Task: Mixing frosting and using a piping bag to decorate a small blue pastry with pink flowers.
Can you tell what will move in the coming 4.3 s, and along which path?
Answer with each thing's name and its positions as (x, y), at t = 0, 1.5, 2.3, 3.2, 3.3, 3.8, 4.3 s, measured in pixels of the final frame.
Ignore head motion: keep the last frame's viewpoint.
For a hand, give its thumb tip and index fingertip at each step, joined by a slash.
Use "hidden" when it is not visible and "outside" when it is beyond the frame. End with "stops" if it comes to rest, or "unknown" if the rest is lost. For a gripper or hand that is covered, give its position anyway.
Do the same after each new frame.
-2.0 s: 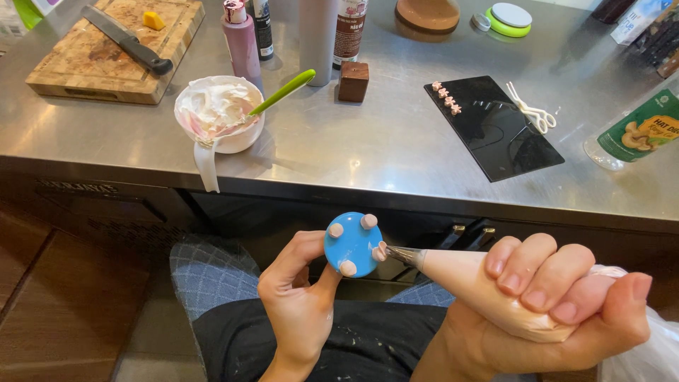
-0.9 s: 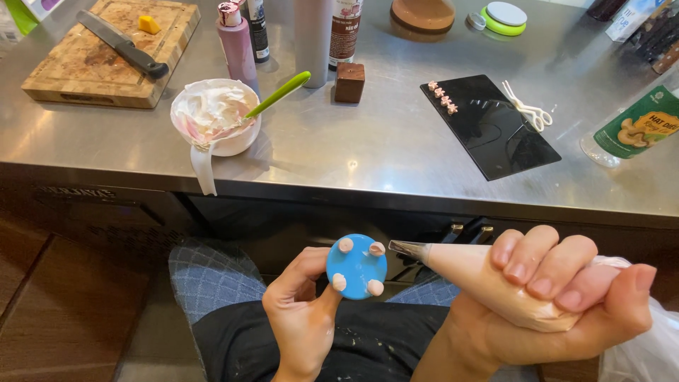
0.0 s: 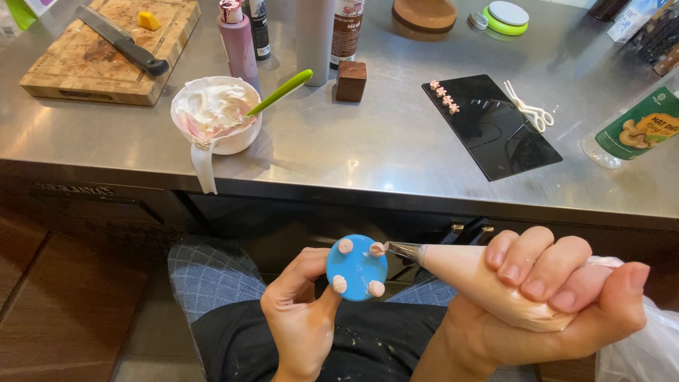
blue round flower nail: (356, 267) (361, 270) (361, 270) (379, 273) (384, 277) stops
piping bag of pink frosting: (507, 284) (504, 285) (503, 288) (531, 290) (528, 292) (504, 289) (502, 289)
left hand: (351, 271)/(347, 262) (360, 277)/(351, 266) (361, 276)/(351, 264) (371, 279)/(369, 273) (374, 281)/(373, 277) stops
right hand: (635, 274)/(552, 309) (630, 274)/(549, 310) (631, 277)/(549, 315) (670, 285)/(586, 314) (664, 281)/(579, 316) (633, 273)/(552, 306) (630, 270)/(550, 306)

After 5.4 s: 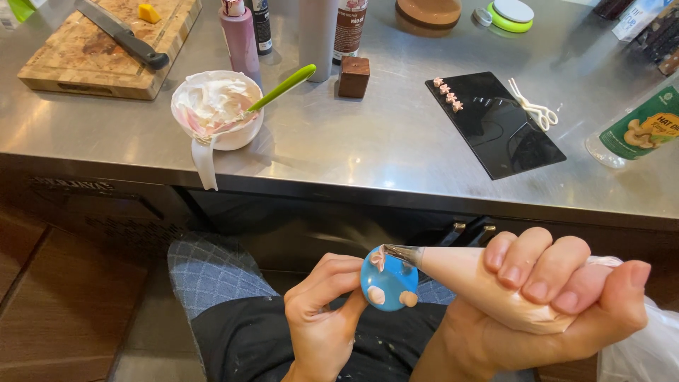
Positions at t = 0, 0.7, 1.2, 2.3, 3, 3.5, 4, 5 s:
blue round flower nail: (389, 278) (390, 278) (389, 278) (372, 265) stops
piping bag of pink frosting: (505, 289) (506, 291) (505, 293) (483, 301) stops
left hand: (381, 280)/(376, 283) (382, 280)/(377, 282) (382, 280)/(378, 281) (365, 270)/(360, 272) stops
right hand: (635, 272)/(555, 310) (637, 274)/(556, 312) (637, 278)/(555, 315) (607, 273)/(535, 318) (609, 275)/(538, 318) (610, 270)/(538, 317) (606, 270)/(536, 317) (604, 271)/(534, 323)

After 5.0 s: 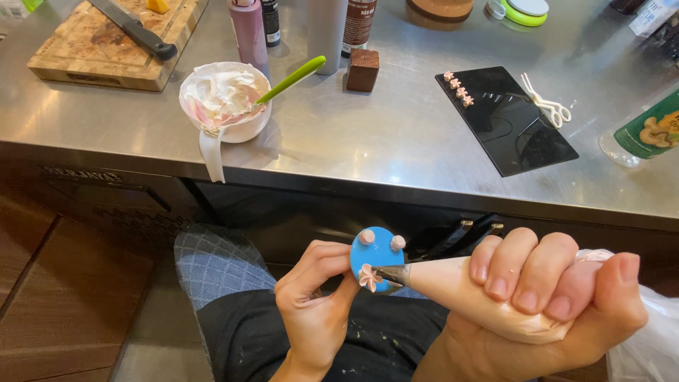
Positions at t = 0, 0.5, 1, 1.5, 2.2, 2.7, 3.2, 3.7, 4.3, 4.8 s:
blue round flower nail: (377, 258) (376, 257) (365, 248) stops
piping bag of pink frosting: (494, 297) (503, 309) (536, 309) (514, 300) (504, 302) (509, 299) (508, 299) (508, 299) (509, 303) (533, 325)
left hand: (368, 260)/(365, 264) (370, 261)/(365, 271) (357, 256)/(357, 264) (362, 254)/(360, 257) (359, 254)/(356, 258) (357, 254)/(354, 260) (357, 256)/(354, 260) stops
right hand: (622, 268)/(546, 320) (645, 279)/(566, 340) outside/(612, 338) (661, 282)/(570, 321) (640, 275)/(556, 324) (651, 280)/(563, 319) (647, 278)/(562, 320) (644, 278)/(560, 322) (646, 279)/(562, 327) outside/(615, 360)

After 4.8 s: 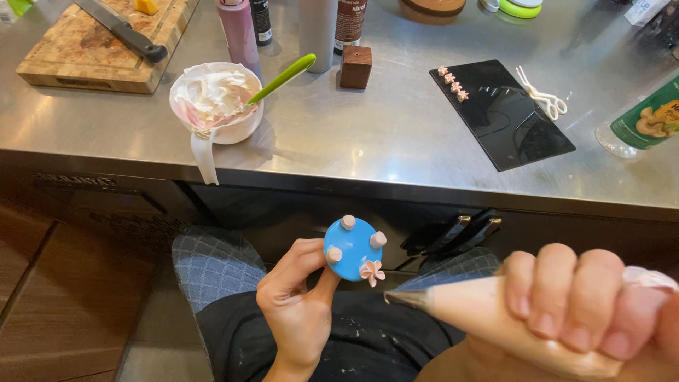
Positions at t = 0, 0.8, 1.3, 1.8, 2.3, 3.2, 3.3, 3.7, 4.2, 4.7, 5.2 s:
piping bag of pink frosting: (525, 324) (503, 291) (496, 295) (495, 294) (502, 289) (497, 286) (498, 286) (498, 288) (499, 291) (529, 320) (522, 288)
left hand: (349, 256)/(342, 260) (344, 251)/(340, 249) (343, 256)/(336, 256) (341, 257)/(336, 257) (344, 257)/(336, 258) (346, 258)/(337, 260) (346, 259)/(337, 260) (346, 260)/(336, 259) (347, 259)/(337, 259) (342, 254)/(335, 248) (353, 259)/(348, 256)
right hand: (672, 312)/(607, 358) (649, 274)/(559, 311) (639, 274)/(549, 317) (635, 270)/(548, 316) (641, 270)/(557, 312) (633, 267)/(549, 309) (634, 266)/(551, 308) (632, 266)/(550, 308) (636, 269)/(550, 314) outside/(610, 350) (673, 281)/(580, 315)

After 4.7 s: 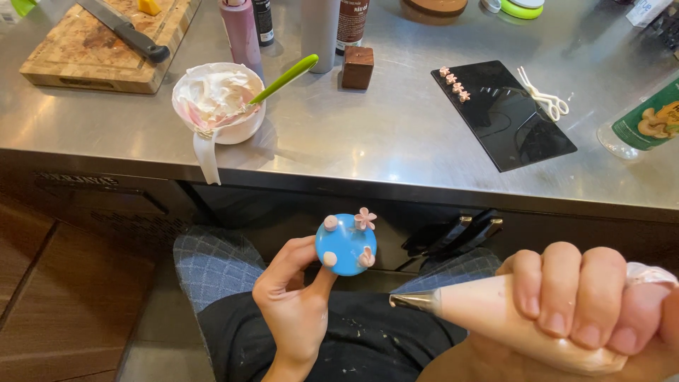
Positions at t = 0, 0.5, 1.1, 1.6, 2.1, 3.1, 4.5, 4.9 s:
blue round flower nail: (346, 244) (357, 254) (358, 258) (357, 258) (357, 258) (357, 259) (371, 273) (372, 272)
piping bag of pink frosting: (530, 320) (523, 289) (511, 282) (513, 280) (510, 279) (507, 279) (507, 277) (497, 277)
left hand: (343, 254)/(336, 248) (354, 260)/(349, 256) (351, 261)/(346, 263) (350, 262)/(346, 263) (351, 264)/(345, 265) (352, 264)/(345, 263) (362, 276)/(356, 277) (365, 276)/(358, 278)
right hand: outside/(611, 351) (674, 282)/(581, 316) (648, 263)/(560, 300) (651, 266)/(565, 301) (647, 267)/(561, 299) (642, 264)/(558, 299) (647, 263)/(557, 296) (630, 257)/(550, 296)

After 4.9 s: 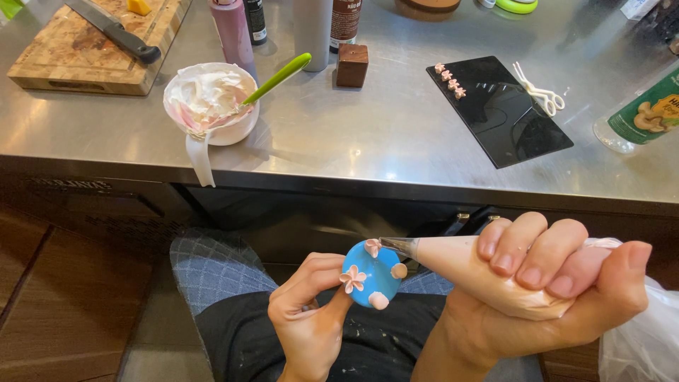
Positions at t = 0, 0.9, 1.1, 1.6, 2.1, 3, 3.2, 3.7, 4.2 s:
blue round flower nail: (371, 273) (373, 275) (373, 275) (374, 277) (374, 277) (368, 272) (361, 265) (364, 261) (368, 265)
piping bag of pink frosting: (499, 276) (503, 274) (502, 274) (497, 276) (496, 278) (523, 296) (539, 299) (491, 278) (474, 281)
left hand: (364, 277)/(358, 279) (365, 278)/(358, 280) (365, 278)/(359, 280) (365, 278)/(359, 280) (366, 278)/(359, 280) (361, 275)/(352, 276) (359, 271)/(350, 264) (357, 267)/(356, 271) (356, 266)/(354, 277)
right hand: (633, 255)/(552, 295) (635, 256)/(554, 293) (635, 256)/(553, 294) (631, 257)/(549, 297) (629, 258)/(546, 297) (662, 277)/(593, 320) (670, 273)/(614, 319) (615, 249)/(541, 290) (594, 249)/(526, 295)

